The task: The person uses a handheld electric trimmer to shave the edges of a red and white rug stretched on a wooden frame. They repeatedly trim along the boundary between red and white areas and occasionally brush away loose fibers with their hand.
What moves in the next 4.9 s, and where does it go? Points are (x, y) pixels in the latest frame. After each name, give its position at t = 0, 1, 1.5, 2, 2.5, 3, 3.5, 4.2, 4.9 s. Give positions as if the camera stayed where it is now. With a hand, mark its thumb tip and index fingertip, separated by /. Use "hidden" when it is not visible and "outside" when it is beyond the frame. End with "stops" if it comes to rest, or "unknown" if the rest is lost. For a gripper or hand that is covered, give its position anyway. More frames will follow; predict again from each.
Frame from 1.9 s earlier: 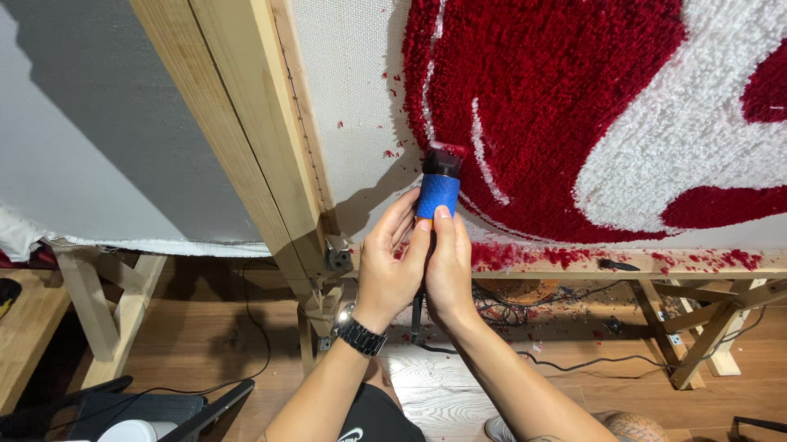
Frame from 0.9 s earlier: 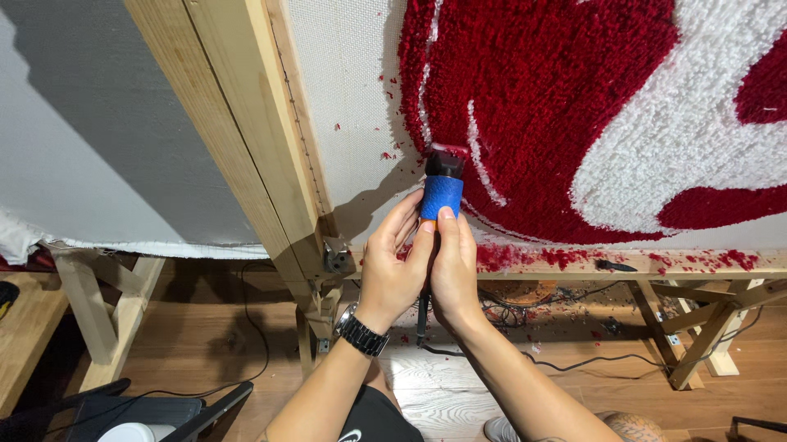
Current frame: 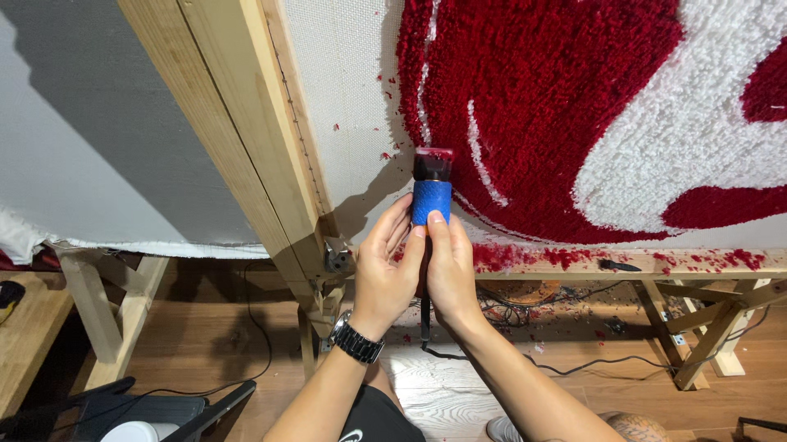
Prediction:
electric trimmer with blue grip: (430, 215) (429, 205) (428, 210) (426, 206) (425, 204) (426, 239) (438, 246) (439, 255) (458, 264)
left hand: (425, 230)/(412, 193) (424, 220)/(410, 180) (422, 226)/(407, 188) (417, 221)/(402, 182) (416, 221)/(402, 180) (400, 240)/(388, 209) (411, 250)/(403, 223) (424, 263)/(411, 235) (457, 286)/(427, 247)
right hand: (437, 214)/(424, 228) (435, 203)/(423, 218) (433, 210)/(423, 218) (427, 204)/(419, 208) (426, 201)/(419, 205) (440, 221)/(407, 252) (452, 225)/(421, 258) (441, 277)/(440, 229) (464, 295)/(465, 237)

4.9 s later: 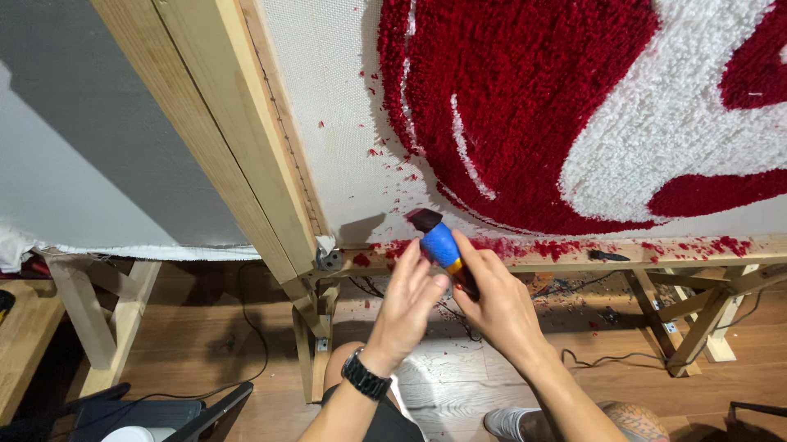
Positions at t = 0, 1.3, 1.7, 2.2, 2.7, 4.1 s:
electric trimmer with blue grip: (449, 259) (471, 217) (469, 209) (462, 203) (455, 199) (446, 199)
left hand: (447, 281)/(418, 244) (473, 261)/(438, 194) (470, 251)/(434, 186) (463, 244)/(426, 181) (458, 240)/(418, 176) (452, 236)/(409, 174)
right hand: (456, 291)/(456, 233) (474, 232)/(464, 198) (470, 222)/(457, 195) (461, 217)/(452, 184) (453, 212)/(447, 174) (440, 212)/(434, 178)

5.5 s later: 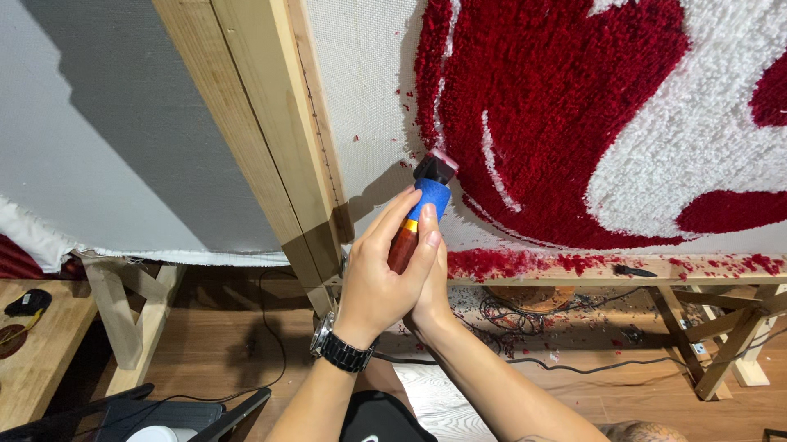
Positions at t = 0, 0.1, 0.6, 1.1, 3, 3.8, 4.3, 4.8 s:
electric trimmer with blue grip: (419, 215) (417, 214) (417, 210) (423, 206) (406, 205) (411, 202) stops
left hand: (438, 239)/(421, 194) (436, 239)/(419, 193) (435, 237)/(419, 190) (439, 233)/(423, 185) (420, 232)/(403, 186) (424, 232)/(405, 186) stops

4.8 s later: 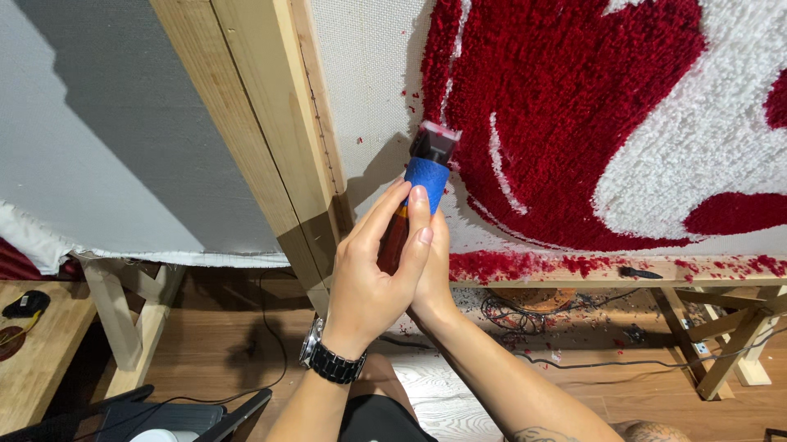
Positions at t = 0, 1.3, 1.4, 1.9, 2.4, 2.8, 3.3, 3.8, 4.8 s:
electric trimmer with blue grip: (418, 200) (424, 197) (424, 195) (457, 232) (625, 227) (662, 206) (661, 205) (676, 209) (670, 201)
left hand: (430, 233)/(410, 185) (437, 231)/(416, 181) (438, 230)/(415, 179) (431, 257)/(421, 219) (490, 243)/(480, 211) (536, 233)/(519, 197) (588, 243)/(557, 200) (696, 298)/(683, 220) (688, 286)/(672, 210)
right hand: (415, 194)/(403, 217) (419, 188)/(408, 210) (422, 186)/(410, 208) (439, 262)/(461, 227) (611, 256)/(625, 215) (656, 237)/(676, 180) (660, 232)/(675, 177) (668, 234)/(678, 184) (661, 224)/(671, 174)

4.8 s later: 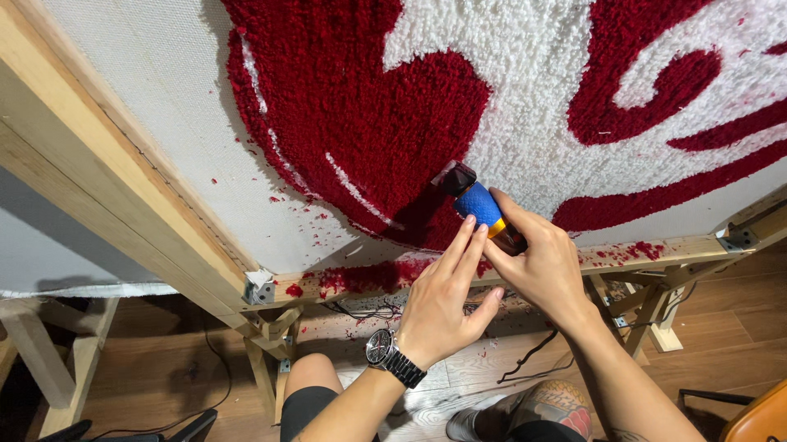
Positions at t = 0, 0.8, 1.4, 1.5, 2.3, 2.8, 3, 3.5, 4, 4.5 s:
electric trimmer with blue grip: (487, 217) (468, 215) (456, 211) (454, 210) (431, 206) (408, 204) (397, 209) (477, 229) (461, 245) (456, 243)
left hand: (498, 292)/(483, 226) (478, 292)/(465, 224) (465, 290)/(452, 220) (462, 289)/(450, 219) (442, 285)/(428, 215) (423, 284)/(404, 214) (421, 285)/(394, 221) (481, 304)/(473, 238) (448, 303)/(459, 252) (446, 300)/(452, 250)
right hand: (486, 236)/(492, 192) (460, 236)/(474, 189) (449, 233)/(463, 183) (447, 232)/(461, 183) (424, 229)/(436, 178) (403, 229)/(414, 176) (395, 231)/(404, 175) (474, 249)/(484, 206) (451, 262)/(469, 224) (442, 260)/(464, 225)

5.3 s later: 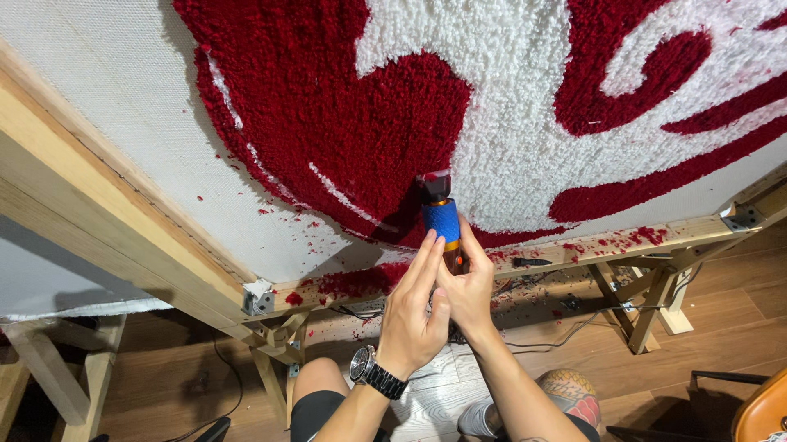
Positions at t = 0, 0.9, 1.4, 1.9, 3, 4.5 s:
electric trimmer with blue grip: (445, 232) (445, 219) (448, 211) (451, 203) (456, 181) (465, 143)
left hand: (444, 287)/(441, 239) (434, 287)/(430, 236) (435, 286)/(430, 232) (438, 281)/(432, 227) (442, 272)/(435, 213) (450, 262)/(439, 192)
right hand: (433, 248)/(455, 211) (432, 231)/(453, 196) (433, 222)/(455, 188) (433, 215)/(459, 179) (436, 192)/(460, 156) (440, 157)/(465, 114)

